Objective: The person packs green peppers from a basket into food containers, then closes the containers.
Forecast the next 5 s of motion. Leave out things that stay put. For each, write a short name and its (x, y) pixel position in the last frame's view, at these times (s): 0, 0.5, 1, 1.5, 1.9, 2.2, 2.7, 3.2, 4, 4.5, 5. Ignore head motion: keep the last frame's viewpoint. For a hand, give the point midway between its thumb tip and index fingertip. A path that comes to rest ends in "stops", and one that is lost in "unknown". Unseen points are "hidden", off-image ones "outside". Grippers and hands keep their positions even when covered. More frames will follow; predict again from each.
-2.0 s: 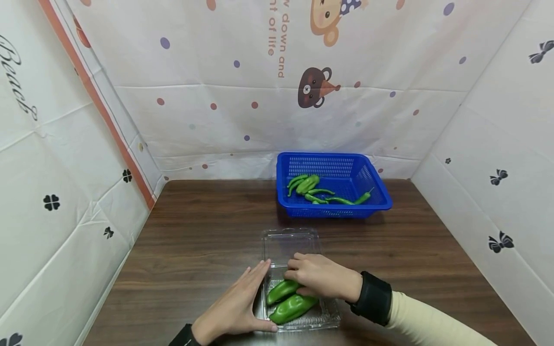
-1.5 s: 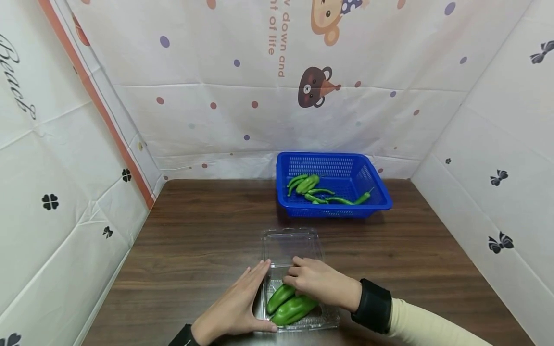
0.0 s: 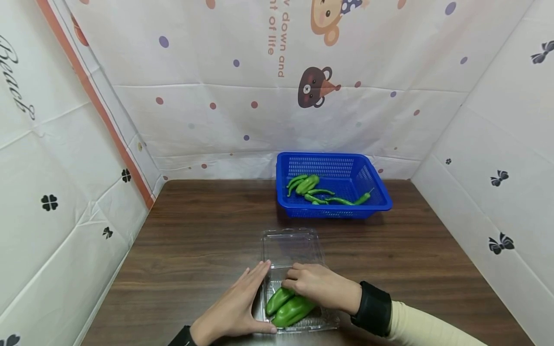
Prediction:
right hand: (291, 295) (290, 297) (290, 296) (291, 270) (298, 228) (301, 207) (304, 192) (309, 190) (316, 191) (316, 193) (313, 196)

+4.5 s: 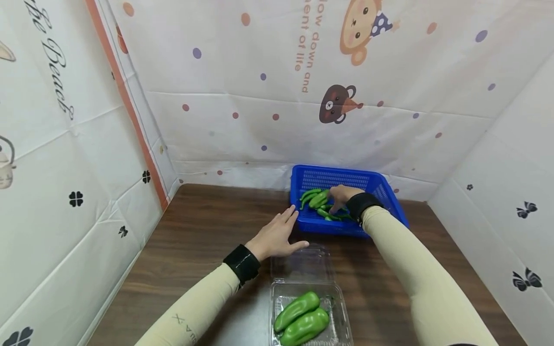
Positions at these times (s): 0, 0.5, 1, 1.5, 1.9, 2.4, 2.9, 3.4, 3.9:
pair of slim green peppers: (327, 213) (327, 213) (327, 213) (326, 212) (326, 213) (325, 212) (323, 207) (324, 204) (328, 200)

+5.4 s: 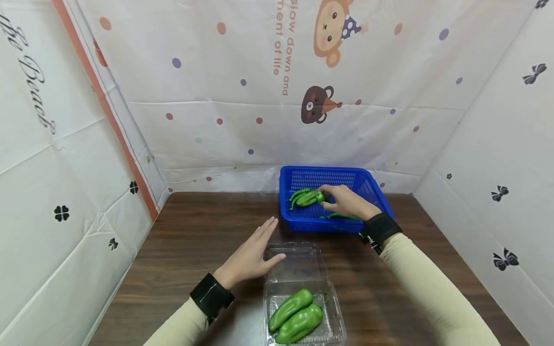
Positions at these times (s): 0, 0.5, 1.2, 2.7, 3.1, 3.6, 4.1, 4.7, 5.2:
pair of slim green peppers: (321, 197) (323, 198) (324, 204) (317, 261) (316, 266) (315, 269) (314, 275) (294, 294) (282, 301)
left hand: (282, 239) (281, 251) (284, 274) (282, 315) stops
right hand: (320, 200) (323, 200) (324, 206) (317, 265) (317, 271) (315, 273) (310, 279) (290, 299) (283, 302)

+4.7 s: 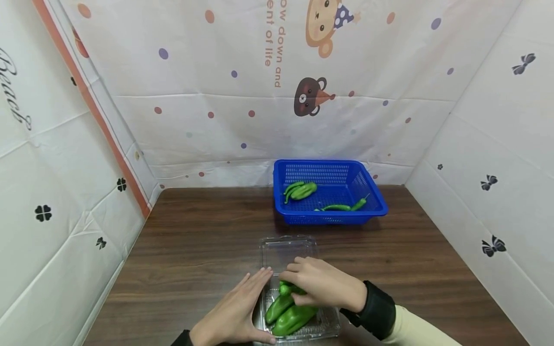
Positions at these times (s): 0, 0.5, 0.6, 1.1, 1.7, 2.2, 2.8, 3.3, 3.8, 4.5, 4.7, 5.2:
pair of slim green peppers: (290, 288) (278, 295) (277, 297) (276, 299) (276, 300) (276, 301) (277, 301) (277, 302) (286, 292) stops
right hand: (286, 293) (279, 297) (277, 296) (275, 294) (279, 300) (279, 300) (279, 302) (280, 303) (282, 288) (292, 249) (300, 235) (320, 211)

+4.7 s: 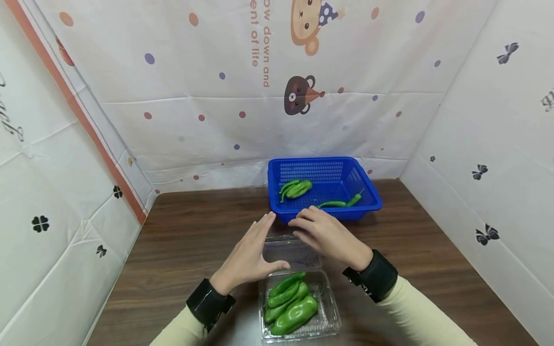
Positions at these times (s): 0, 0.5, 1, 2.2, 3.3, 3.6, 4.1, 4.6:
left hand: (284, 241) (285, 220) (285, 214) (283, 213) (284, 219) unknown
right hand: (294, 233) (314, 208) (324, 196) (341, 192) (351, 197) stops

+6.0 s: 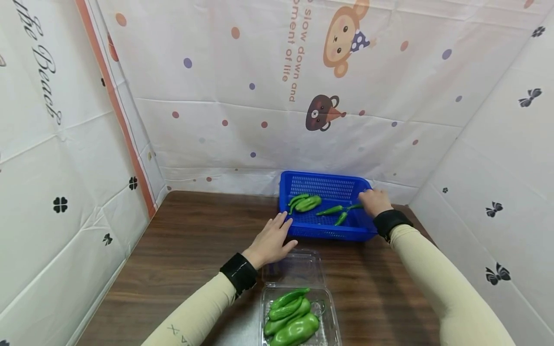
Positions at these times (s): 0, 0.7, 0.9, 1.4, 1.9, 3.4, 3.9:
slim green chili pepper: (358, 206) (358, 201) (357, 200) (351, 200) (340, 202) (320, 239) (315, 260)
right hand: (368, 203) (368, 202) (369, 201) (360, 203) (346, 205) (325, 244) (321, 267)

